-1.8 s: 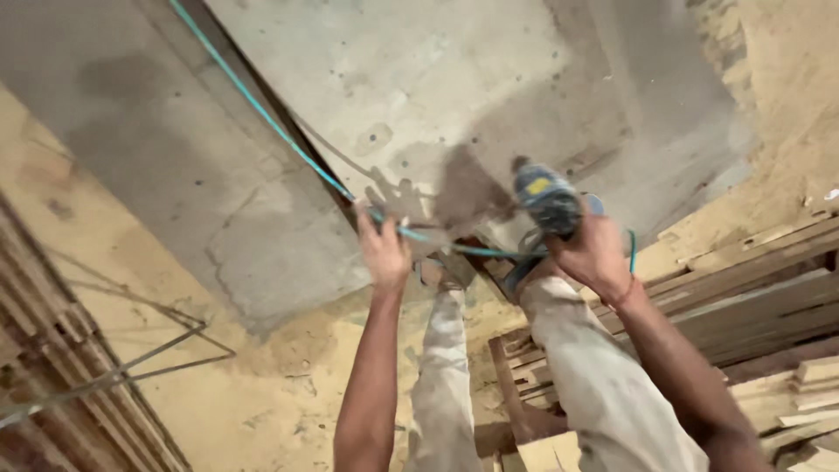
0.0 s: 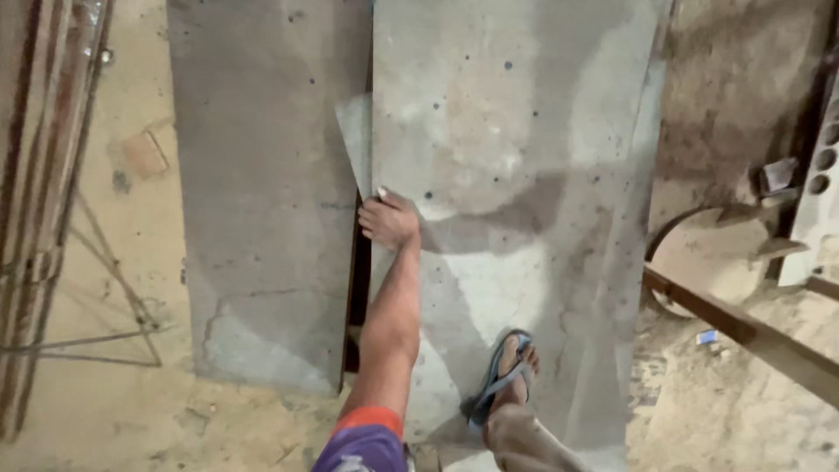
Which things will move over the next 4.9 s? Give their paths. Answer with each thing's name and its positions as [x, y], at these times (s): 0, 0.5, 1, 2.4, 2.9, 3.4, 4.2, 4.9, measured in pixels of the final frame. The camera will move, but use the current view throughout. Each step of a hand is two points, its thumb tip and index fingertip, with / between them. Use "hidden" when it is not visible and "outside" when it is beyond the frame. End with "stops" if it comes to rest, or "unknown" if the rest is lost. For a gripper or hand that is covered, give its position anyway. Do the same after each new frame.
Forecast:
thick grey plywood panel with brown edge: [505, 210] [497, 148] [498, 138] [447, 300] [459, 337] [500, 411] [522, 413] [547, 355]
left hand: [380, 180]/[373, 196] [376, 178]/[369, 190] [382, 188]/[374, 201] [402, 310]/[383, 301] [415, 371]/[384, 342] outside/[490, 428] outside/[501, 427] [502, 415]/[568, 395]

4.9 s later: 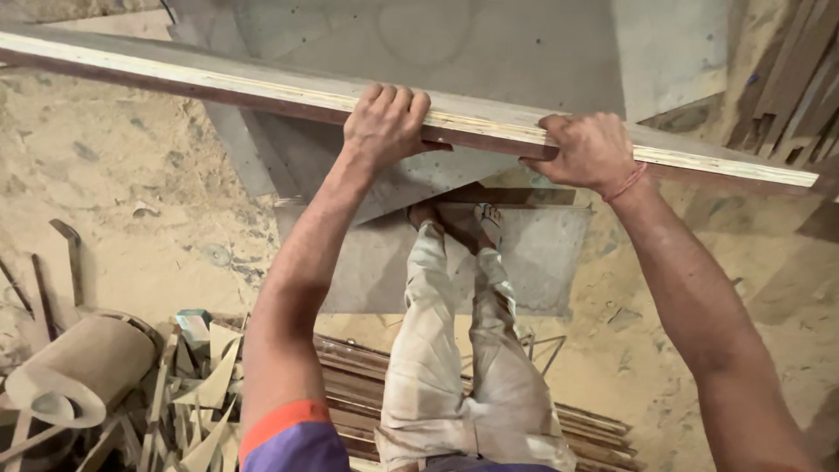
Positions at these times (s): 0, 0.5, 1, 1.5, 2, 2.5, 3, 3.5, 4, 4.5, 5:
thick grey plywood panel with brown edge: [406, 108] [460, 126] [504, 134] [504, 134] [512, 132] [495, 132] [473, 122] [447, 126] [449, 140] [398, 187] [461, 223]
left hand: [446, 145]/[413, 103] [460, 163]/[444, 100] [493, 157]/[471, 134] [490, 159]/[470, 132] [485, 150]/[473, 125] [478, 148]/[466, 123] [496, 160]/[481, 118] [493, 149]/[480, 129] [510, 176]/[483, 136] [60, 164]/[54, 162] [207, 196]/[199, 196]
right hand: [523, 155]/[548, 133] [524, 157]/[550, 136] [593, 175]/[619, 154] [580, 171]/[622, 157] [663, 175]/[673, 168] [672, 176]/[675, 165] [570, 186]/[608, 138] [524, 162]/[552, 137] [533, 202]/[521, 188] [507, 241]/[500, 232] [481, 281]/[484, 280]

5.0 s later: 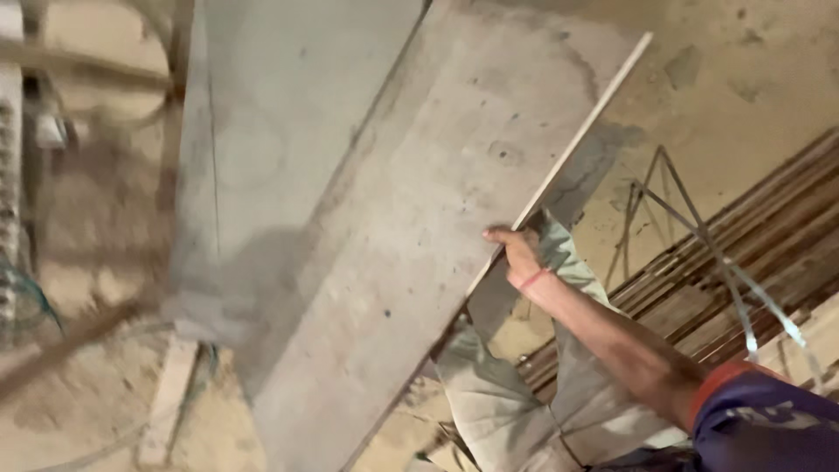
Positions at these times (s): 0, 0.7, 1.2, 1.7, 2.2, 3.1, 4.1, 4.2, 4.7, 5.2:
thick grey plywood panel with brown edge: [426, 223] [640, 216] [706, 38] outside outside outside outside outside outside outside
left hand: [274, 419]/[281, 420] [360, 260]/[322, 269] [487, 142]/[434, 150] [549, 40]/[532, 46] [581, 92]/[565, 98] [615, 42]/[603, 33] [668, 39]/[666, 55] [666, 43]/[665, 55] [621, 20]/[596, 39] outside/[599, 11]
right hand: [489, 236]/[492, 232] [734, 211]/[702, 219] [822, 30]/[807, 36] outside outside outside outside [726, 1]/outside [656, 20]/outside outside

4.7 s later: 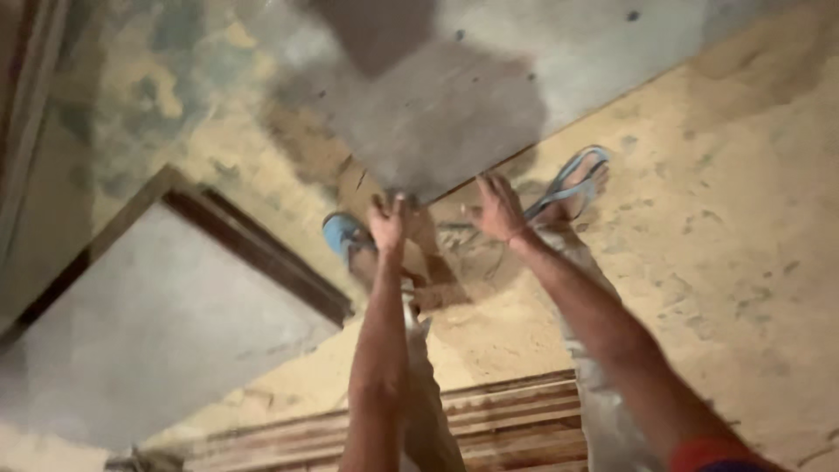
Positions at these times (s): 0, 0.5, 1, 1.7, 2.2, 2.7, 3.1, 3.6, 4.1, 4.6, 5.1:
thick grey plywood panel with brown edge: [459, 72] [498, 38] outside stops
left hand: [404, 180]/[375, 179] [407, 161]/[380, 149] [548, 197]/[533, 182] outside outside unknown
right hand: [455, 203]/[473, 157] outside outside outside outside unknown

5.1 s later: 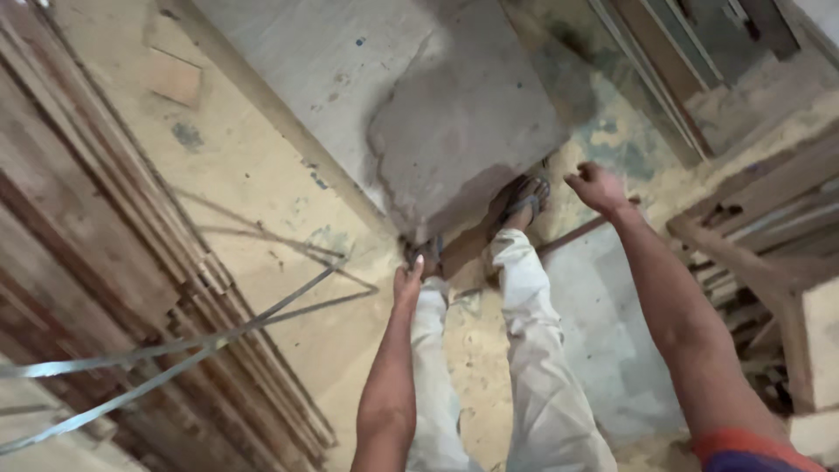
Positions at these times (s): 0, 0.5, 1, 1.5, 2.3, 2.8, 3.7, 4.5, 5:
grey plywood sheet with wavy stain: [400, 92] [422, 126] [411, 132] [396, 207] [496, 211] [557, 295] outside outside outside
left hand: [426, 243]/[411, 252] [418, 205]/[381, 225] [377, 222]/[377, 234] [476, 417]/[468, 427] [285, 34]/[357, 34] [363, 259]/[342, 258] outside outside outside
right hand: [558, 172]/[576, 160] [523, 137]/[555, 122] [505, 160]/[544, 136] [559, 247]/[564, 251] [601, 304]/[573, 315] [729, 374]/[718, 395] unknown

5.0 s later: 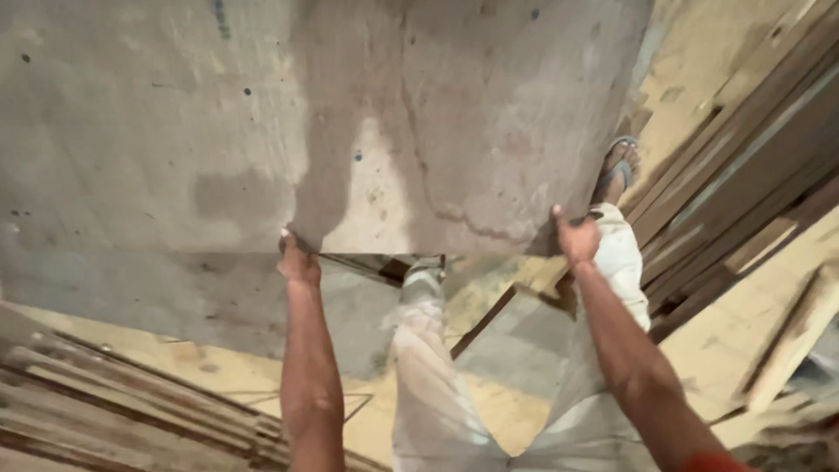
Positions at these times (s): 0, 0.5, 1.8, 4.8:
grey plywood sheet with wavy stain: [315, 118] [344, 135] [456, 142] [452, 170]
left hand: [282, 225]/[291, 225] [546, 238]/[498, 248] [580, 234]/[529, 251] [564, 251]/[533, 260]
right hand: [550, 199]/[581, 213] [586, 176]/[600, 159] outside outside

